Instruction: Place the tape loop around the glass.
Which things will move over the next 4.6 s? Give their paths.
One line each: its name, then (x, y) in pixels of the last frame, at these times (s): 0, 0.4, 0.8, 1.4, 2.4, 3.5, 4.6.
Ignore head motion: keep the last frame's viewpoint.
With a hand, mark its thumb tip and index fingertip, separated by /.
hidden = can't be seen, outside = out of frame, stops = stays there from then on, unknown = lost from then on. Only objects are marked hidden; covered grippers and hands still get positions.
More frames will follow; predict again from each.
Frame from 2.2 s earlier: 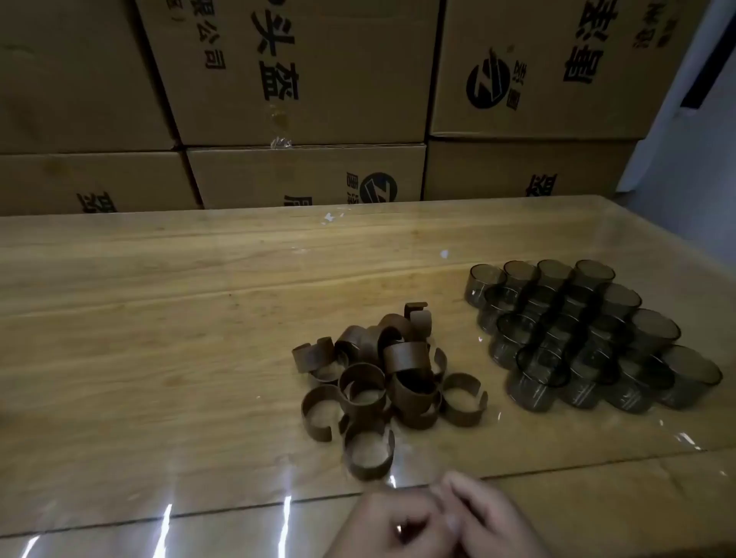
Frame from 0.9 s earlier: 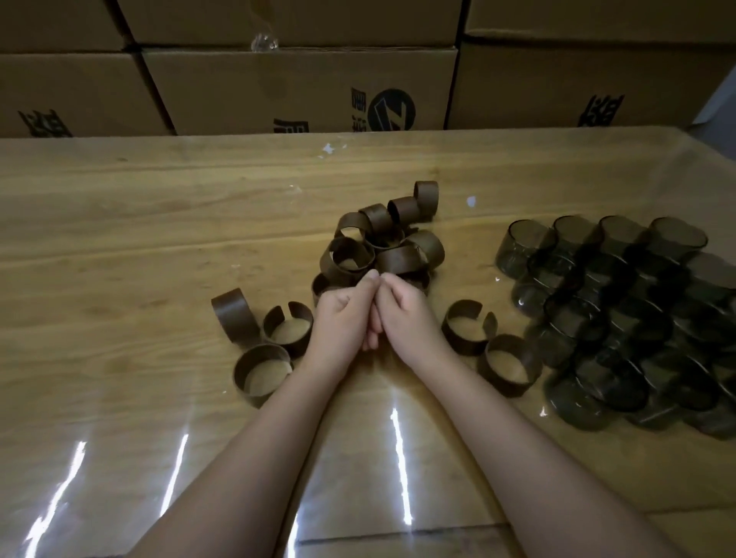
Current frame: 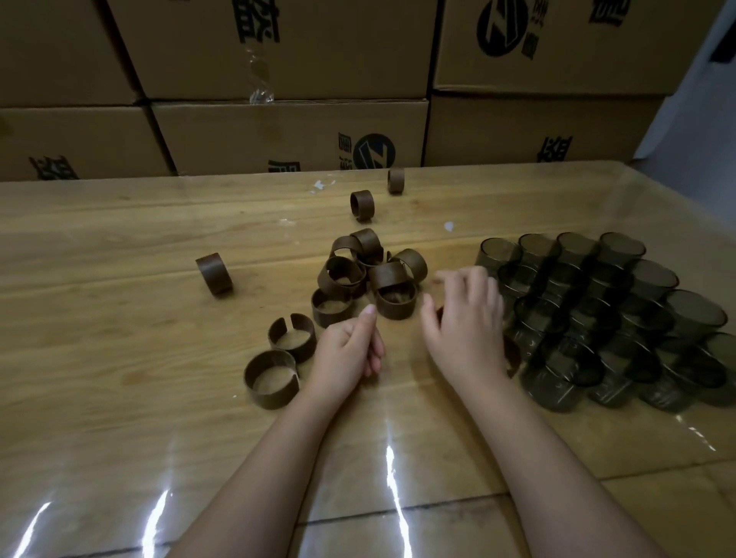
smoky glass cup: (496, 257) (489, 245) (483, 237) (377, 298) (360, 286) (377, 294) (345, 280)
left hand: (371, 304)/(383, 353) (371, 304)/(383, 351) (366, 300)/(381, 343) (377, 299)/(371, 278) (357, 297)/(348, 273) (390, 312)/(370, 269) (361, 299)/(328, 266)
right hand: (429, 296)/(436, 283) (464, 264)/(477, 256) (464, 245)/(463, 263) (403, 296)/(390, 316) (387, 303)/(393, 265) (395, 284)/(390, 253) (373, 306)/(362, 276)

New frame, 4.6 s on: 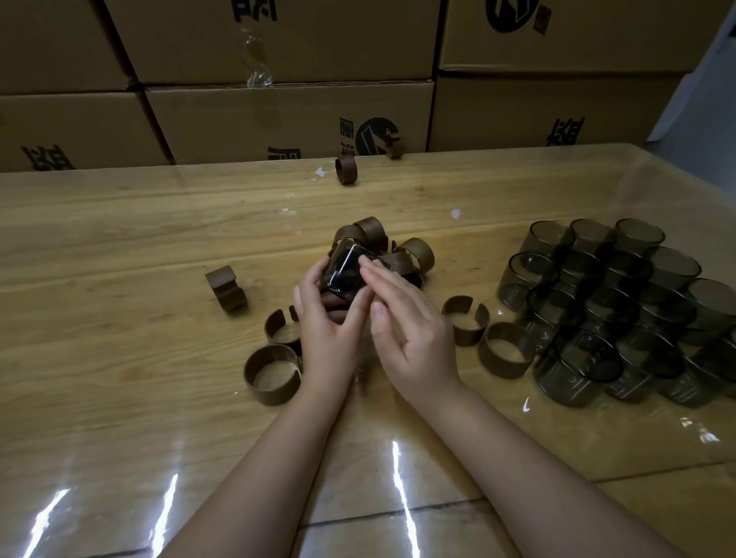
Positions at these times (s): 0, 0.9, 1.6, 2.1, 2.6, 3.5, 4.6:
smoky glass cup: (348, 270) (356, 283) (364, 279) (368, 295) (392, 276) (390, 317) (392, 309)
left hand: (365, 290)/(330, 256) (353, 289)/(336, 265) (387, 299)/(342, 257) (356, 292)/(325, 250) (370, 297)/(354, 258) (382, 298)/(389, 287) (401, 295)/(411, 281)
right hand: (378, 298)/(366, 266) (380, 297)/(381, 254) (380, 298)/(390, 251) (363, 305)/(377, 270) (392, 284)/(403, 262) (401, 299)/(373, 300) (412, 289)/(396, 290)

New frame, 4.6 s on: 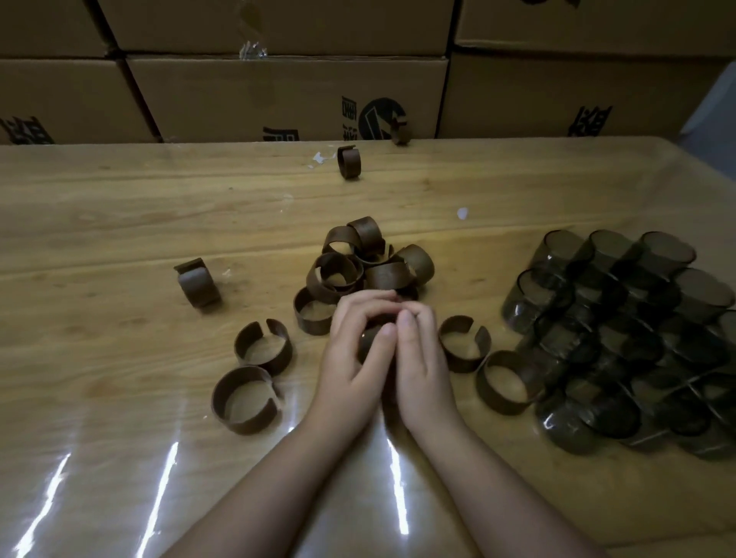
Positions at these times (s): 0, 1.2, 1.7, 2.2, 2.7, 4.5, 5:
smoky glass cup: (379, 336) (367, 314) (361, 313) (365, 319) (360, 325) hidden (347, 215)
brown tape loop: (400, 132) (400, 132) (400, 132) (400, 132) (400, 132) (343, 100) (375, 149)
left hand: (391, 322)/(403, 305) (316, 292)/(378, 289) (353, 310)/(356, 273) (361, 312)/(354, 291) (331, 292)/(366, 286) unknown
right hand: (404, 316)/(387, 311) (364, 337)/(395, 282) (385, 318)/(365, 316) (392, 322)/(379, 329) (351, 332)/(355, 272) (350, 106)/(360, 100) (427, 162)/(425, 172)

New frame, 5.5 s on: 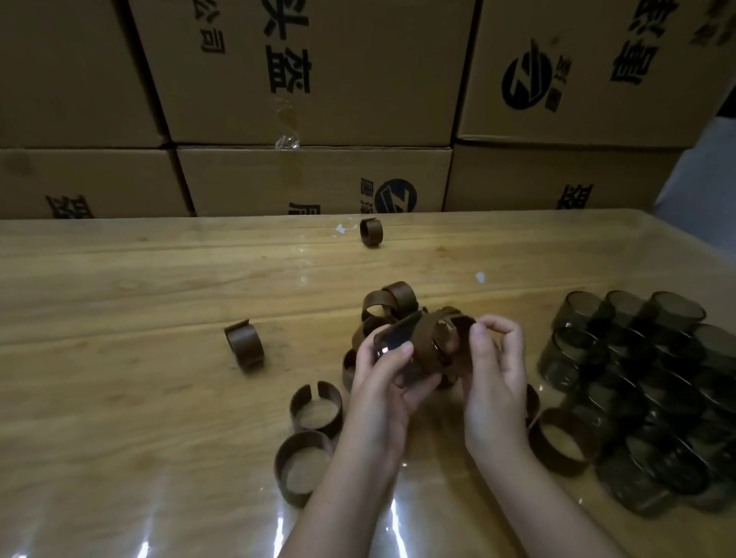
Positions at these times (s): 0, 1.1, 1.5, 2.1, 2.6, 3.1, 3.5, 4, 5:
smoky glass cup: (405, 349) (405, 358) (413, 372) (408, 385) (402, 380) (407, 378) (414, 374) (410, 376) (398, 406)
brown tape loop: (444, 342) (419, 353) (414, 369) (406, 385) (399, 382) (403, 379) (410, 375) (407, 376) (392, 407)
left hand: (412, 346)/(404, 321) (413, 347)/(406, 323) (402, 356)/(399, 338) (400, 369)/(385, 349) (376, 355)/(400, 344) (376, 354)/(407, 345) (379, 350)/(393, 340) (384, 346)/(378, 329) (375, 355)/(386, 383)
right hand: (470, 321)/(469, 324) (429, 351)/(430, 335) (425, 357)/(416, 317) (441, 365)/(407, 336) (430, 360)/(406, 342) (431, 363)/(409, 328) (440, 355)/(410, 324) (436, 355)/(405, 328) (406, 398)/(393, 377)

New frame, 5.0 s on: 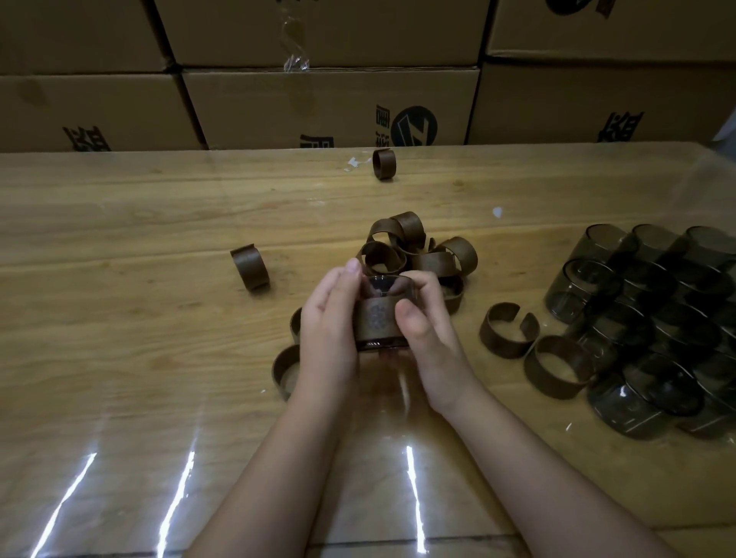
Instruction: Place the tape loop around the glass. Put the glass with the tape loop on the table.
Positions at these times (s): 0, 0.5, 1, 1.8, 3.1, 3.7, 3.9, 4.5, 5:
smoky glass cup: (383, 313) (384, 323) (421, 278) (405, 274) (321, 196) stops
brown tape loop: (381, 318) (382, 322) (419, 274) (405, 275) (327, 201) (325, 204) (315, 203) stops
left hand: (364, 265)/(376, 295) (366, 256)/(381, 293) (402, 286)/(387, 245) (424, 307)/(375, 243) (329, 197)/(317, 196) (318, 197)/(293, 163) (359, 181)/(363, 178) (393, 292)/(412, 310) (407, 295)/(423, 313)
right hand: (394, 308)/(385, 293) (392, 308)/(393, 311) (442, 272)/(418, 249) (426, 275)/(398, 261) (387, 302)/(376, 295) (387, 301)/(374, 302) (388, 299)/(375, 304) (441, 275)/(424, 267) (515, 268)/(553, 251)

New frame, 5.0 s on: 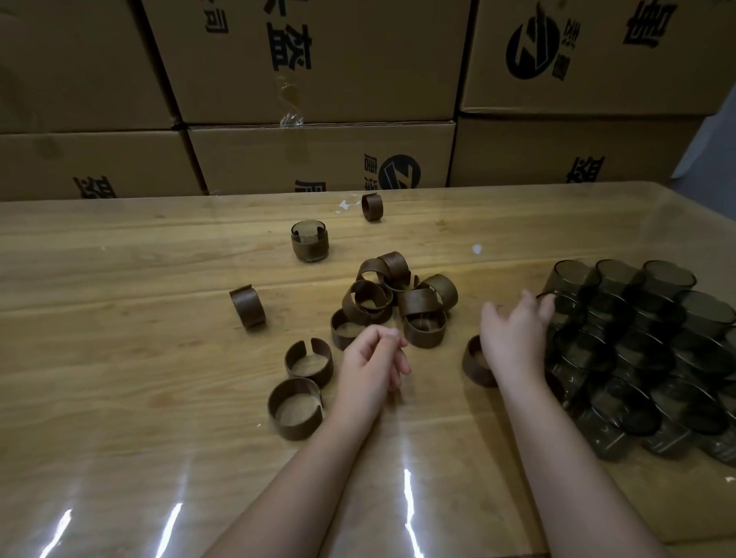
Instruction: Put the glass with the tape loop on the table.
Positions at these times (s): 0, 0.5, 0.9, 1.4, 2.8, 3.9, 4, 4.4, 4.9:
smoky glass cup: (559, 314) (556, 312) (486, 266) (400, 324) (397, 334) (408, 326) (412, 325) (392, 339) (382, 363)
left hand: (392, 330)/(408, 346) (392, 329)/(409, 344) (400, 332)/(413, 340) (396, 321)/(385, 298) (409, 325)/(391, 293) (412, 331)/(402, 288) (411, 329)/(403, 283) (385, 318)/(401, 301) (364, 317)/(404, 329)
right hand: (491, 302)/(525, 286) (496, 302)/(521, 292) (459, 297)/(465, 271) (458, 290)/(434, 318) (410, 311)/(386, 302) (417, 313)/(398, 309) (418, 313)/(399, 306) (401, 313)/(388, 307) (369, 348)/(363, 338)

